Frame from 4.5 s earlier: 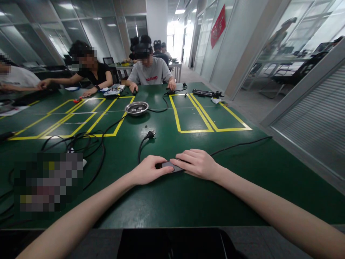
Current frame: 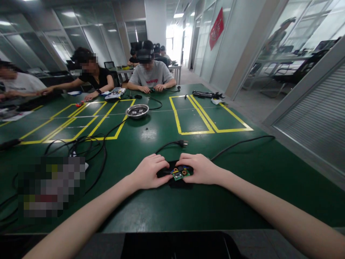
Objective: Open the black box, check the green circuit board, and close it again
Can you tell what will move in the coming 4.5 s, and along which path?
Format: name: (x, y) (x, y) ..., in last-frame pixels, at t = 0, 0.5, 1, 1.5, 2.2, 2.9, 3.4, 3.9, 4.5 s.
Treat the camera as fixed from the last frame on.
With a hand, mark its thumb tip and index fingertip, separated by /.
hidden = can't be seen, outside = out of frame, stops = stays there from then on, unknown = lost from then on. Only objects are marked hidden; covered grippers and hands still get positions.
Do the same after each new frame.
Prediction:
black box base: (181, 183) (179, 177) (175, 171) (175, 171) (175, 171) (175, 171) (174, 167) (174, 166) (173, 163)
black box lid: (177, 164) (174, 153) (170, 148) stops
green circuit board with power cord: (180, 173) (177, 165) (173, 160) (173, 157) (173, 158) (174, 164) (173, 163) stops
left hand: (172, 177)/(168, 171) (170, 171)/(166, 152) (165, 162)/(169, 156) (164, 159)/(169, 154) (164, 158)/(166, 156) (161, 164)/(164, 162) (161, 165)/(164, 163) (162, 163)/(164, 163) (162, 161)/(165, 161)
right hand: (182, 178)/(176, 168) (180, 173)/(176, 159) (178, 170)/(175, 157) (176, 166)/(172, 152) (185, 158)/(183, 156) (189, 161)/(188, 163) (187, 163)/(186, 163) (185, 159)/(186, 163) (183, 154)/(189, 160)

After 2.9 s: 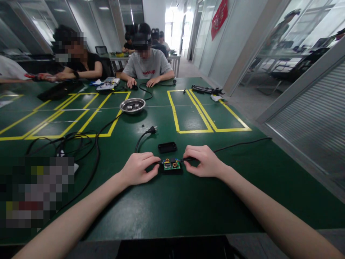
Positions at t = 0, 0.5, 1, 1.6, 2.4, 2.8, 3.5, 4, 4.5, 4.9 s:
black box base: (171, 170) (171, 166) stops
black box lid: (167, 147) (167, 147) (167, 147) (167, 147) (168, 147) (168, 150) (171, 153) (170, 159) stops
left hand: (158, 164)/(161, 162) (157, 165)/(160, 163) (158, 164)/(160, 163) (159, 161)/(161, 161) (157, 157)/(161, 151) (164, 168)/(164, 154) (162, 169)/(160, 159) (163, 169)/(164, 159) (164, 170)/(165, 162) (165, 167)/(165, 161)
right hand: (187, 162)/(186, 163) (184, 163)/(184, 163) (183, 158)/(183, 163) (181, 154)/(186, 159) (180, 154)/(182, 160) (179, 152)/(177, 148) (179, 155)/(176, 150) (181, 166)/(183, 161) (180, 167)/(179, 162) (179, 168)/(175, 160)

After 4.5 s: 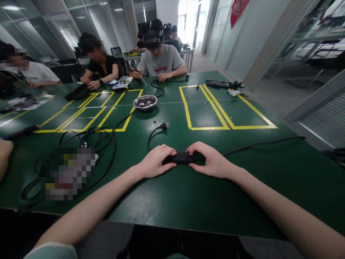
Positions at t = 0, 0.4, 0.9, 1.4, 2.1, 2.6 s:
left hand: (175, 165)/(175, 158) (175, 162)/(176, 157) (180, 164)/(179, 153) (182, 164)/(183, 153) (178, 158)/(177, 156) (179, 162)/(175, 157)
right hand: (191, 164)/(190, 158) (190, 164)/(186, 156) (183, 163)/(182, 156) (183, 163)/(182, 157) (189, 163)/(177, 151) (181, 164)/(179, 154)

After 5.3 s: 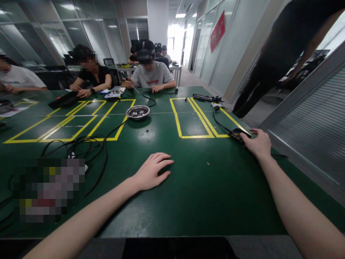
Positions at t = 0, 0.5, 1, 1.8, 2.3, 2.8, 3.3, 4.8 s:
black box base: hidden (237, 137) (221, 150) (181, 182) (178, 178) (178, 178) (181, 178) (181, 178)
green circuit board with power cord: hidden (246, 133) (224, 145) (179, 169) (179, 167) (178, 167) (177, 166) (176, 160)
left hand: (169, 172)/(174, 164) (169, 173)/(174, 167) (169, 173)/(175, 167) (169, 168)/(171, 165) (169, 168)/(170, 163) (169, 169)/(170, 163) (168, 166)/(169, 162) (167, 161)/(169, 159)

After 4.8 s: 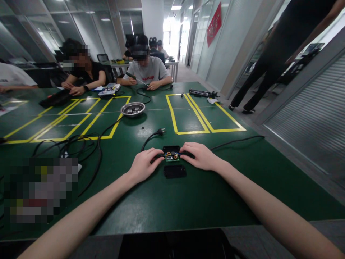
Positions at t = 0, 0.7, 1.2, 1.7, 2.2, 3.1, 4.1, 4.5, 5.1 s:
black box base: (175, 171) (175, 171) (174, 168) (174, 167) (175, 167) (174, 167) (173, 166) (174, 164) (171, 163)
black box lid: (171, 149) (171, 149) (171, 149) (171, 149) (171, 149) (172, 154) (174, 161) (175, 160) (172, 160)
green circuit board with power cord: (172, 156) (175, 171) (173, 166) (174, 165) (174, 165) (174, 165) hidden hidden hidden
left hand: (163, 157)/(164, 155) (162, 171)/(163, 172) (160, 166)/(161, 165) (161, 167)/(162, 170) (167, 172)/(167, 168) (167, 172)/(165, 159) (166, 171)/(169, 161) (167, 167)/(168, 160) (169, 166)/(168, 159)
right hand: (181, 157)/(180, 155) (184, 164)/(192, 171) (183, 159)/(185, 165) (184, 161)/(186, 164) (181, 157)/(188, 163) (179, 155)/(176, 150) (181, 169)/(177, 160) (182, 171)/(176, 160) (175, 166)/(172, 160)

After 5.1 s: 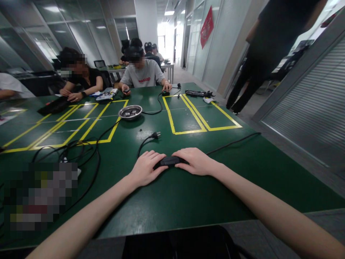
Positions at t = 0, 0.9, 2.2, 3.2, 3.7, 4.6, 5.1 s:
black box base: (170, 163) (173, 166) (171, 164) (170, 166) (166, 165) (226, 128) hidden
black box lid: (170, 160) (173, 162) (171, 161) (170, 163) (166, 162) (226, 125) hidden
right hand: (174, 166)/(171, 160) (173, 172)/(172, 163) (174, 170)/(170, 161) (170, 169)/(169, 164) (170, 173)/(161, 161) (220, 130)/(227, 126) unknown

